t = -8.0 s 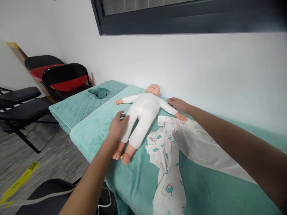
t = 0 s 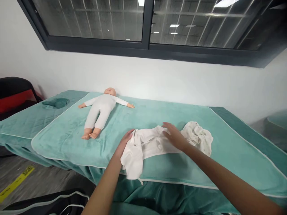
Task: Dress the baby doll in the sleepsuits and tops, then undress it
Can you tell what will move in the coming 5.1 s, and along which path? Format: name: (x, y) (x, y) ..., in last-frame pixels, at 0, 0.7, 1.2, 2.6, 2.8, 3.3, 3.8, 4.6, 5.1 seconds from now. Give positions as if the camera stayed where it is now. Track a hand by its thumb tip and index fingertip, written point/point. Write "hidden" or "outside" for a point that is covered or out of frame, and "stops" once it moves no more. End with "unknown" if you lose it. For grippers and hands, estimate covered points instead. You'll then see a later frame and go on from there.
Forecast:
white long-sleeved printed baby top: (148, 145) (160, 149) (156, 149) (156, 143) (157, 135) (155, 120) (153, 130) (148, 125) (149, 126)
white printed baby pants: (198, 136) (212, 141) hidden (215, 144) stops
left hand: (134, 135)/(135, 131) (137, 141)/(136, 133) (132, 138)/(129, 130) (139, 127)/(140, 123) (135, 117)/(138, 114) (124, 111)/(127, 106) (127, 112)/(124, 111) (140, 118)/(137, 111) (143, 116)/(140, 113)
right hand: (164, 133)/(162, 129) (194, 134)/(193, 132) unknown

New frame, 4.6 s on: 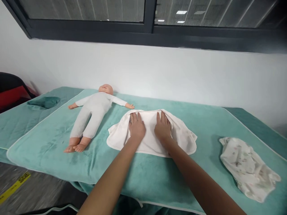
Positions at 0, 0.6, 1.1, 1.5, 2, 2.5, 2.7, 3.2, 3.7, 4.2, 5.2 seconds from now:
left hand: (141, 122)/(138, 113) (145, 120)/(141, 115) (146, 128)/(141, 122) (146, 134)/(143, 127) (145, 144)/(143, 135) (145, 143)/(144, 136) (144, 143)/(144, 136) (143, 144)/(144, 139) (125, 133)/(123, 126) (121, 132)/(121, 127) (116, 132)/(117, 130)
right hand: (160, 124)/(159, 113) (156, 120)/(160, 115) (153, 128)/(155, 120) (152, 141)/(155, 130) (184, 147)/(179, 140) unknown

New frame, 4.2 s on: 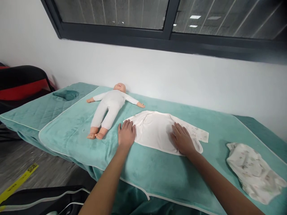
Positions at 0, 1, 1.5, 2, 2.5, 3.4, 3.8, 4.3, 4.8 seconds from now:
left hand: (133, 126)/(133, 122) (129, 125)/(130, 124) (130, 125)/(130, 125) (130, 125)/(130, 125) (130, 126)/(130, 126) (130, 126)/(130, 126) (128, 127)/(129, 126) (109, 125)/(106, 120) (110, 123)/(106, 121)
right hand: (171, 133)/(172, 126) (135, 149)/(139, 133) (141, 144)/(140, 146) (152, 125)/(155, 118) (146, 131)/(148, 123) (154, 121)/(156, 116) (162, 125)/(165, 119) (132, 95)/(135, 94) (117, 91)/(118, 94)

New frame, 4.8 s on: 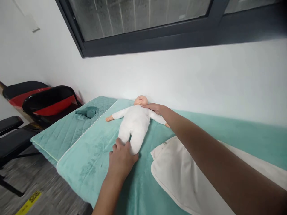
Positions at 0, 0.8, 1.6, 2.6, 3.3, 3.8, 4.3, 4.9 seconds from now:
baby doll with white cloth body: (135, 122) (266, 196) (230, 184) (248, 192) (248, 177) (246, 175) (237, 166) (248, 186)
white long-sleeved printed baby top: (191, 176) (191, 176) (191, 176) (189, 171) (275, 212) outside (267, 205) outside
left hand: (135, 154)/(130, 149) outside (201, 180)/(200, 168) (172, 151)/(172, 150) (187, 151)/(181, 147) (190, 152)/(188, 151) (190, 153)/(188, 151) (229, 136)/(231, 146)
right hand: (141, 106)/(141, 108) (255, 145)/(234, 134) (178, 146)/(175, 139) (203, 149)/(201, 147) (249, 134)/(244, 137) (273, 172)/(266, 156) (247, 163)/(264, 149) (258, 179)/(250, 149)

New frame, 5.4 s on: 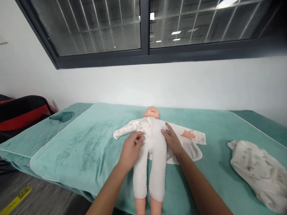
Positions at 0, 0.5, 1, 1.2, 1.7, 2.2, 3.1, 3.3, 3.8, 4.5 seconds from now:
baby doll with white cloth body: (154, 134) (155, 135) (151, 135) (151, 132) (146, 130) (146, 131) (149, 137) stops
white long-sleeved printed baby top: (168, 146) (170, 143) (171, 144) (171, 144) (167, 145) (171, 140) (154, 135) (151, 134) stops
left hand: (143, 139)/(146, 136) (136, 147)/(138, 146) (177, 133)/(178, 130) (179, 130)/(181, 129) (166, 122)/(170, 122) (170, 123)/(171, 121) (145, 118)/(147, 118) (142, 125)/(144, 124) (118, 135)/(120, 127) (115, 137)/(117, 132)

